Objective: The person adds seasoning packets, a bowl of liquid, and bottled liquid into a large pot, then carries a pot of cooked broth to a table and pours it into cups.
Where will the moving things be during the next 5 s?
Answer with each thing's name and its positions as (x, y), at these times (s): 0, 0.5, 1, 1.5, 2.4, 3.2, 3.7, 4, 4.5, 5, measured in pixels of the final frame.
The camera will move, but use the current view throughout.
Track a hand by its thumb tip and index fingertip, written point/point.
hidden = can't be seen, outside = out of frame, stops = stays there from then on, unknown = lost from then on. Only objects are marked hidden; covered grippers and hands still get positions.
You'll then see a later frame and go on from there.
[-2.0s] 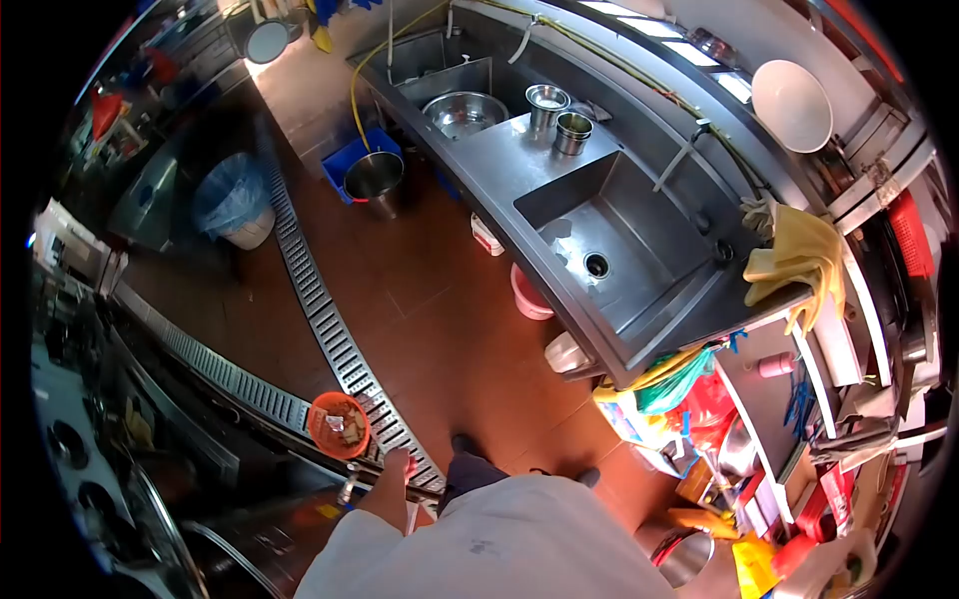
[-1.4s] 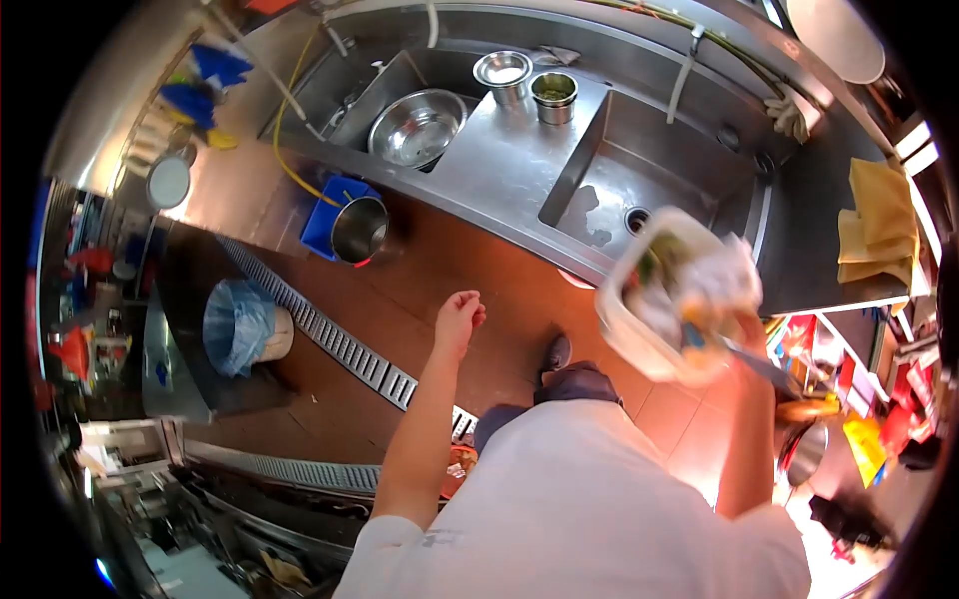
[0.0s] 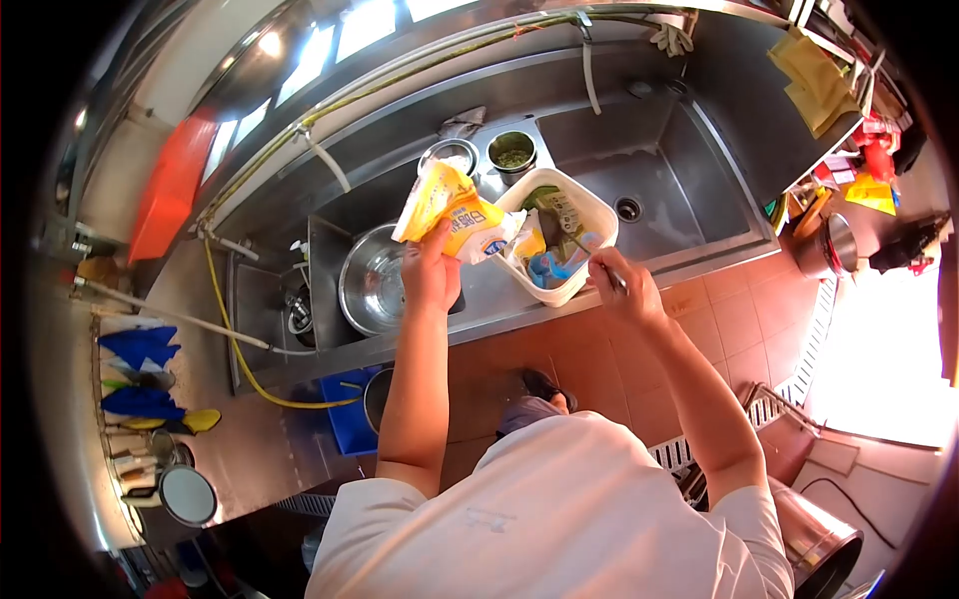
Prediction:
long steel ladle: (587, 255) (720, 322) (828, 523) hidden outside outside outside (748, 566) (643, 417) (662, 380)
yellow and white salt bag: (454, 214) (449, 203) (793, 350) (841, 569) (787, 598) (837, 544) (679, 399) (462, 417) (371, 563) (352, 574)
left hand: (444, 221)/(438, 199) (454, 357)/(503, 283) (838, 416)/(833, 404) unknown
right hand: (594, 266)/(598, 263) (763, 369)/(753, 369) (816, 566)/(813, 561) unknown

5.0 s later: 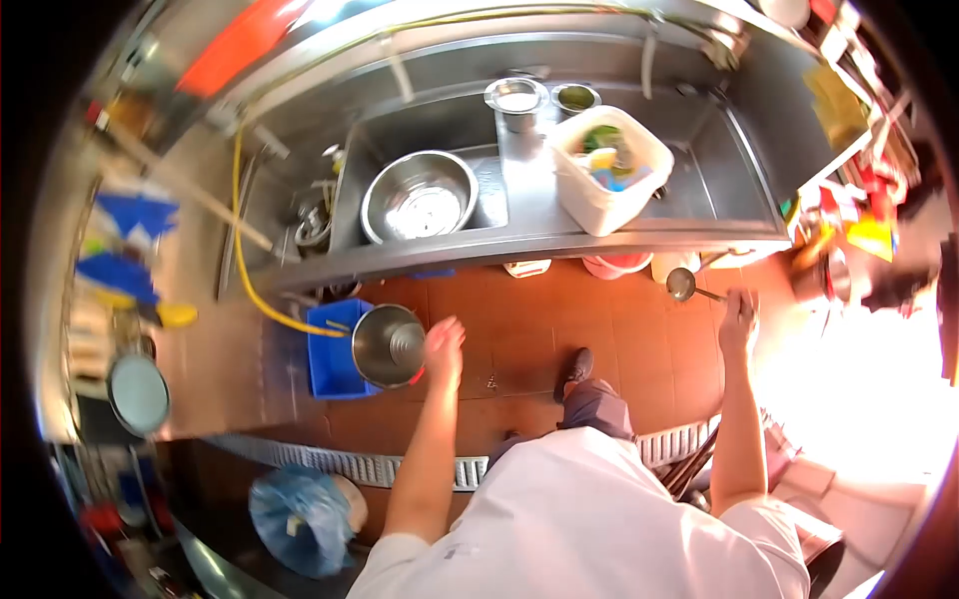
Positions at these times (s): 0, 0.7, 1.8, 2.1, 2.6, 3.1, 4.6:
long steel ladle: (710, 295) (713, 174) outside outside outside outside outside
yellow and white salt bag: (599, 159) (626, 138) (556, 587) outside outside outside (841, 538)
left hand: (453, 335)/(451, 325) (627, 117)/(625, 118) (581, 588)/(585, 598) outside outside outside (825, 550)/(837, 543)
right hand: (737, 292)/(730, 293) (641, 119)/(639, 108) outside outside outside outside unknown

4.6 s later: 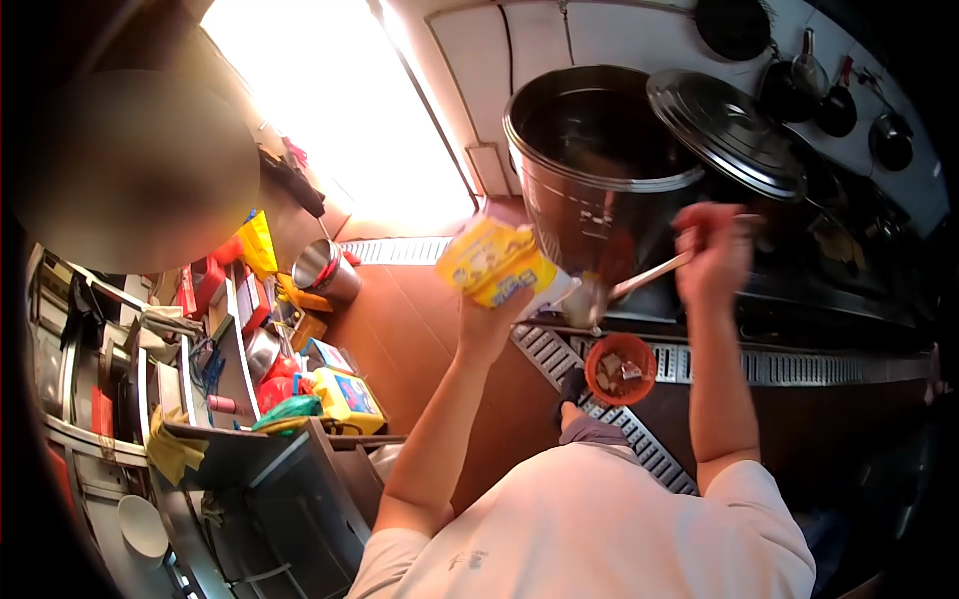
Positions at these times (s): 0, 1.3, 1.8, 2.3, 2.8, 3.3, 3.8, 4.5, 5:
long steel ladle: (656, 271) (606, 134) (606, 136) (604, 135) (600, 114) (604, 122) (595, 116) (607, 128) (607, 130)
yellow and white salt bag: (502, 265) (559, 103) (556, 101) (541, 101) (514, 125) (511, 107) (528, 97) (557, 92) (557, 90)
left hand: (532, 290)/(513, 259) (555, 110)/(543, 99) (555, 106)/(540, 100) (535, 92)/(527, 99) (493, 118)/(508, 122) (489, 112)/(506, 109) (510, 102)/(520, 102) (549, 96)/(545, 93) (550, 94)/(545, 91)
right hand: (728, 205)/(691, 213) (628, 139)/(619, 142) (631, 141)/(623, 145) (627, 142)/(620, 145) (597, 155)/(596, 141) (620, 148)/(616, 145) (625, 129)/(616, 133) (632, 138)/(625, 139) (634, 141)/(628, 142)

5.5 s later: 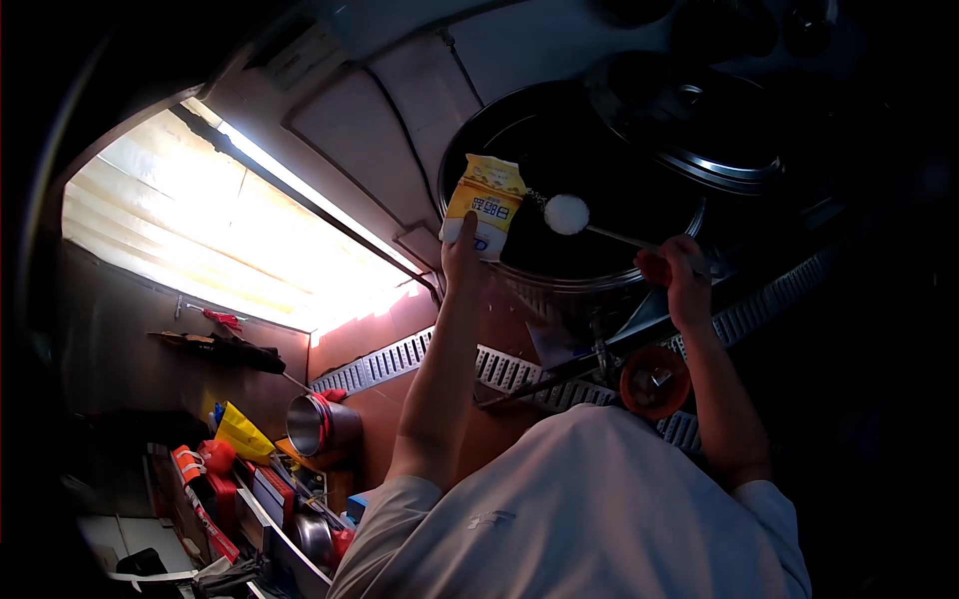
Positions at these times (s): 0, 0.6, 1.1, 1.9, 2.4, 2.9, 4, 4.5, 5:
long steel ladle: (626, 238) (597, 155) (636, 253) (652, 251) (615, 205) hidden outside outside outside
yellow and white salt bag: (484, 205) (456, 221) (549, 199) (559, 197) (482, 306) outside outside outside outside
left hand: (468, 216)/(471, 209) (442, 236)/(443, 225) (545, 204)/(528, 195) (558, 203)/(539, 192) (464, 331)/(482, 306) outside/(483, 598) outside outside outside
right hand: (672, 250)/(658, 246) (611, 230)/(609, 192) (675, 264)/(659, 257) (691, 267)/(677, 260) (642, 209)/(636, 205) (658, 230)/(650, 218) outside outside outside

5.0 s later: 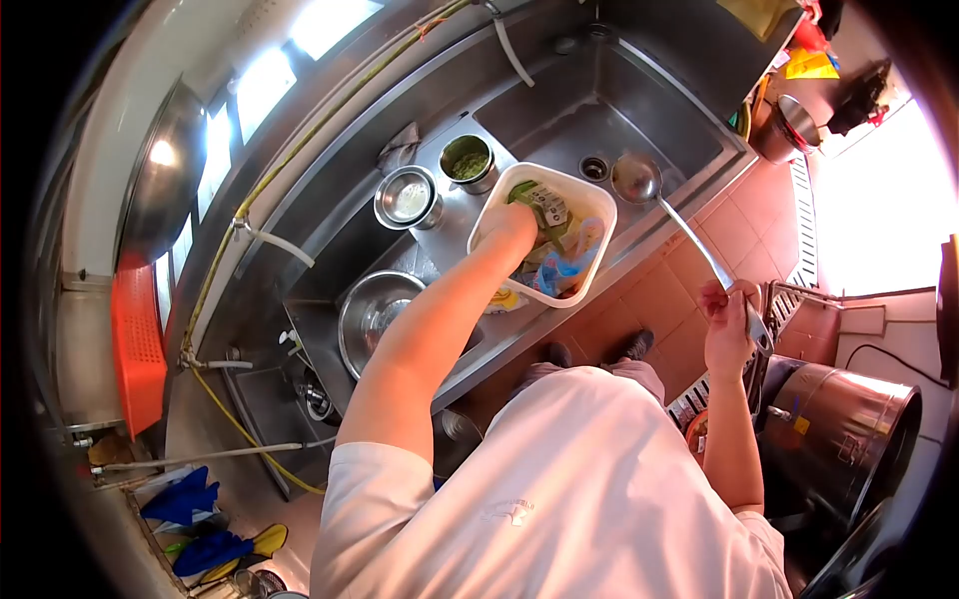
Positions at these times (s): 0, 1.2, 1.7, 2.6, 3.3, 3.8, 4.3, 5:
long steel ladle: (692, 240) (821, 309) (871, 417) hidden (905, 471) (903, 484) (876, 457) (784, 198)
green seasoning pouch: (542, 213) (522, 127) (832, 273) (924, 439) (925, 411) (906, 334) (760, 288) (484, 313)
left hand: (524, 232)/(518, 227) (445, 246)/(503, 145) (853, 290)/(858, 286) unknown
right hand: (738, 292)/(729, 290) (836, 349)/(832, 346) (868, 448)/(865, 447) unknown

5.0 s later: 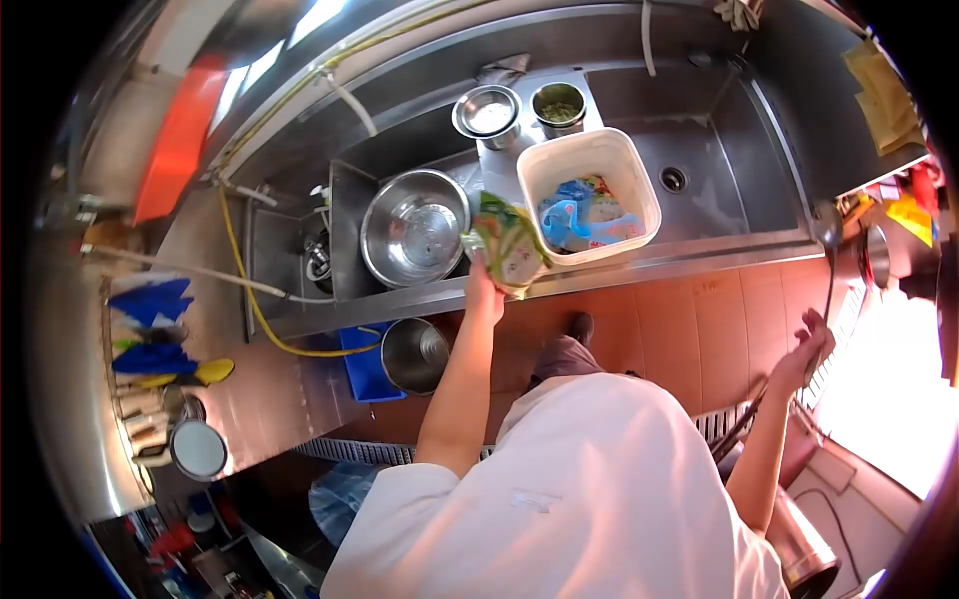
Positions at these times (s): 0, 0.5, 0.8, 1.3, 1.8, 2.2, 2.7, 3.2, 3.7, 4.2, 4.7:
long steel ladle: (829, 292) (731, 203) (720, 221) (642, 229) (598, 222) (654, 230) (682, 250) (853, 421) outside (761, 590) (766, 213)
green seasoning pouch: (506, 244) (519, 238) (519, 238) (519, 238) (519, 238) (519, 238) (513, 231) (495, 185) (694, 210) (724, 165) (639, 227)
blue plastic bag: (581, 219) (581, 219) (596, 218) (608, 206) (605, 210) (596, 212) stops
left hand: (479, 257)/(489, 248) (503, 211)/(494, 193) (582, 202)/(581, 198) (584, 162)/(574, 168) (567, 188)/(567, 189) (467, 224)/(461, 188) (499, 225)/(500, 218) (418, 162)/(417, 155) (624, 165)/(607, 162) (604, 110)/(596, 95) (599, 251)/(599, 228)
right hand: (821, 332)/(814, 322) (780, 283)/(767, 280) (773, 294)/(758, 296) (665, 287)/(668, 274) (613, 235)/(615, 239) (681, 227)/(672, 236) (743, 262)/(732, 271) (866, 482)/(858, 480) outside (793, 584)/(793, 587) (813, 274)/(802, 272)

